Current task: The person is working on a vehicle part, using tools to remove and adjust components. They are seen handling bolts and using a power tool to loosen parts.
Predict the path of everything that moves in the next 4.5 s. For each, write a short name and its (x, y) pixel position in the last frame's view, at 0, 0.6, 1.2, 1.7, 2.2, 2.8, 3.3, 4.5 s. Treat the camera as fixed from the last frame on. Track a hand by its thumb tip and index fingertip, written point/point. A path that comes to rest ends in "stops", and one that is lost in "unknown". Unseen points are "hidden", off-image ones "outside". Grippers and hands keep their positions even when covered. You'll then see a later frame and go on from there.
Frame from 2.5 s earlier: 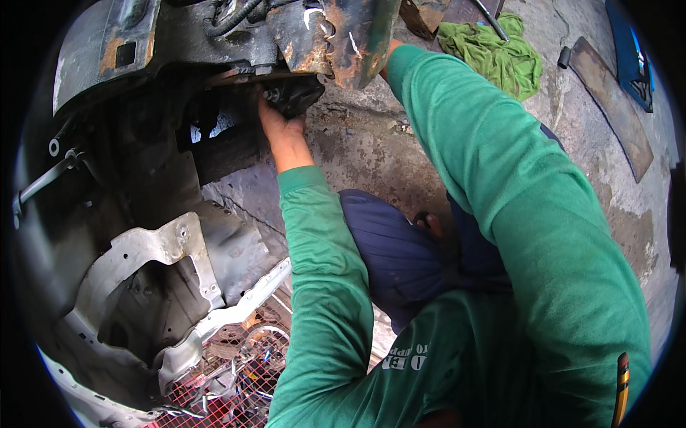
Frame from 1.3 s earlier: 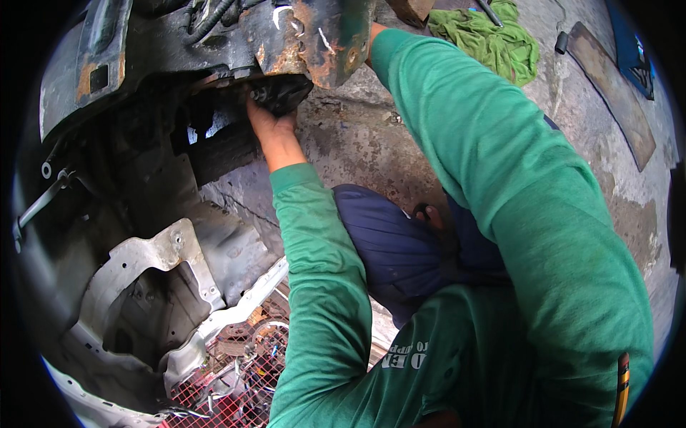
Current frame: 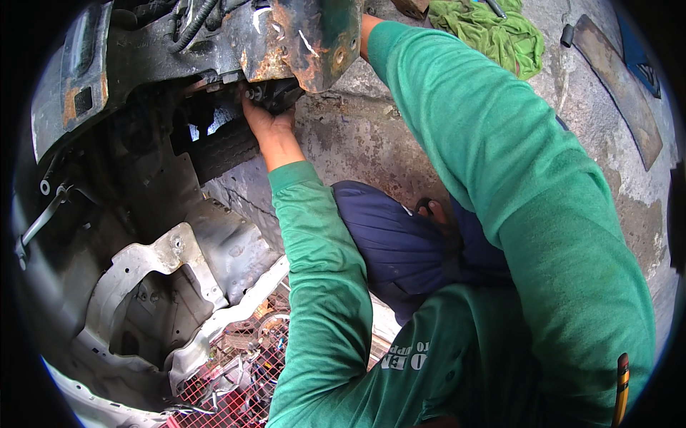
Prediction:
dark metal mount bracket with bolts: (273, 94) (272, 98) (276, 97) (286, 90) (292, 81) (291, 70) (291, 77) (310, 79)
left hand: (240, 81)/(257, 68) (238, 88)/(254, 75) (239, 88)/(256, 75) (246, 85)/(258, 73) (258, 79)/(266, 74) (254, 71)/(264, 68) (258, 77)/(266, 74) (258, 96)/(288, 77)
right hand: (311, 36)/(304, 19) (310, 42)/(306, 28) (306, 43)/(304, 32) (294, 42)/(293, 37) (293, 47)/(291, 52) (315, 24)/(318, 35) (305, 41)/(299, 43) (320, 53)/(314, 49)

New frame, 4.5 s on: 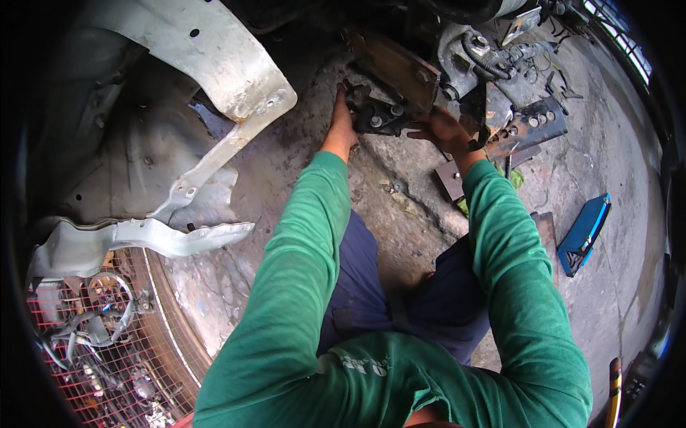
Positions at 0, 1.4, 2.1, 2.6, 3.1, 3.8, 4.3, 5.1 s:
dark metal mount bracket with bolts: (379, 116) (377, 114) (376, 116) (377, 144) (397, 219) (411, 212) (411, 212) (420, 211)
left hand: (337, 85)/(356, 96) (337, 84)/(355, 92) (333, 83)/(353, 91) (342, 118)/(357, 126) (373, 194)/(376, 206) (388, 192)/(386, 202) (389, 190)/(382, 192) (398, 193)/(399, 194)
right hand: (413, 113)/(407, 105) (412, 114)/(405, 106) (408, 115)/(403, 107) (409, 153)/(409, 144) (420, 238)/(422, 230) (429, 229)/(439, 223) (430, 232)/(434, 229) (442, 226)/(440, 226)

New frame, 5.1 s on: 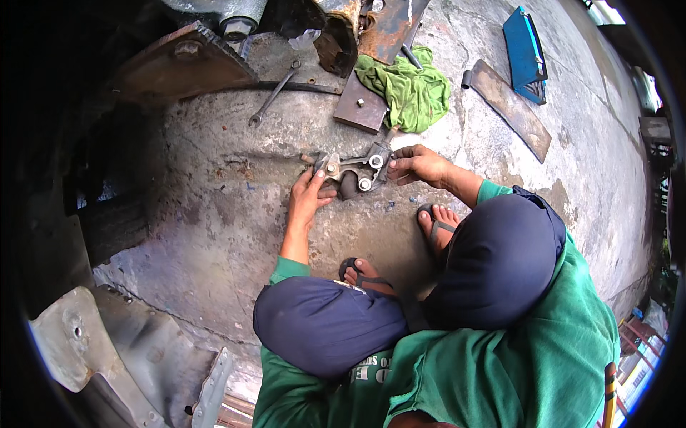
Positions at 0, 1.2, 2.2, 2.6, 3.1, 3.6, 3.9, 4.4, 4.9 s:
dark metal mount bracket with bolts: (355, 173) (378, 173) stops
rusty rectangular steel plate: (511, 109) (511, 109) (500, 114) (521, 128) (398, 194) (315, 232) (318, 211) (322, 217) (325, 215)
left hand: (320, 171)/(323, 169) (259, 169)/(258, 164) (344, 287)/(334, 278) (368, 295)/(362, 284) (376, 259)/(379, 222) (312, 262)/(310, 248) (318, 250)/(319, 237) (333, 254)/(341, 236) (307, 164)/(302, 168)
right hand: (390, 164)/(388, 163) (462, 272)/(452, 260) (517, 126)/(527, 100) (532, 124)/(536, 133) (417, 156)/(430, 147) (310, 155)/(324, 143) (329, 134)/(327, 129) (321, 133)/(331, 131) (318, 135)/(325, 133)

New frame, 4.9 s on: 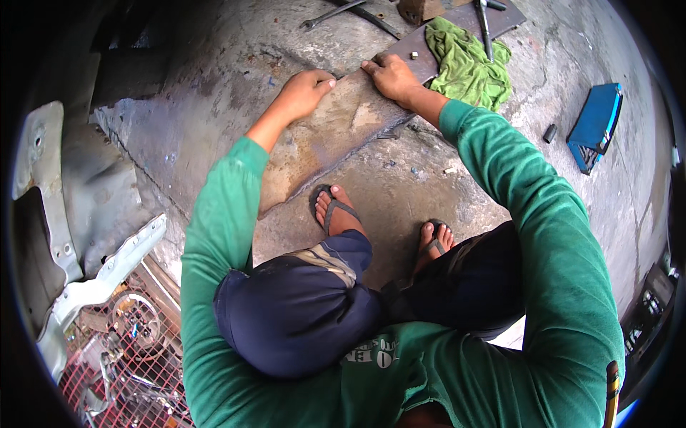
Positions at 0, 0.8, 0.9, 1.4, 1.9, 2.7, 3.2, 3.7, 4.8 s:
rusty rectangular steel plate: (326, 134) (338, 130) (340, 129) (341, 130) (342, 130) (345, 132) (344, 131) (335, 132) (335, 124)
left hand: (337, 81)/(331, 83) (347, 84)/(347, 90) (345, 85)/(347, 91) (341, 84)/(346, 88) (333, 89)/(336, 93) (331, 87)/(333, 93) (310, 101)/(306, 112) (315, 101)/(301, 109) (303, 101)/(294, 109)
right hand: (363, 62)/(372, 65) (361, 60)/(370, 67) (361, 60)/(371, 68) (359, 58)/(367, 63) (363, 69)/(368, 77) (369, 75)/(373, 80) (368, 74)/(371, 78) (396, 61)/(395, 53) (376, 73)/(382, 81)

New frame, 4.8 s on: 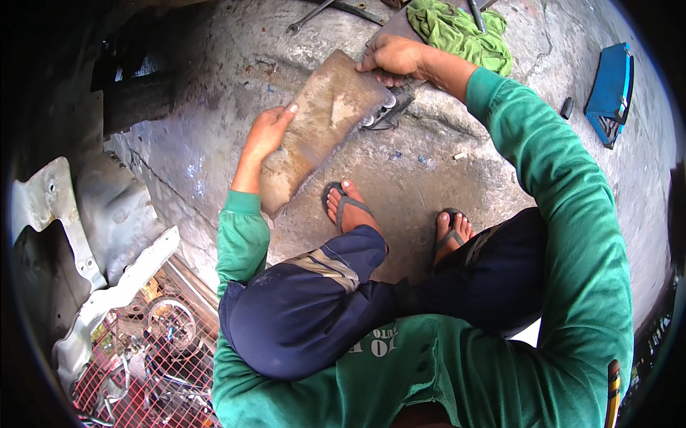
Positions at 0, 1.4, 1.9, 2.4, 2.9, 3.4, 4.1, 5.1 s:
dark metal mount bracket with bolts: (386, 110) (386, 110) (386, 110) (386, 110) (386, 110) (370, 107) (404, 142) (565, 237)
rusty rectangular steel plate: (316, 126) (321, 130) (327, 126) (324, 155) (312, 207) (311, 199) (288, 176) (514, 138)
left hand: (294, 106)/(290, 115) (306, 108)/(298, 118) (309, 107)/(302, 116) (323, 141)/(336, 160) (270, 212)/(312, 214) (282, 210)/(288, 213) (270, 174)/(262, 175) (538, 134)/(523, 122)
right hand: (358, 67)/(366, 73) (363, 74)/(378, 80) (422, 127)/(429, 127) (368, 119)/(370, 89) (355, 159)/(367, 149) (399, 113)/(380, 79) (441, 148)/(415, 120) (573, 256)/(587, 231)

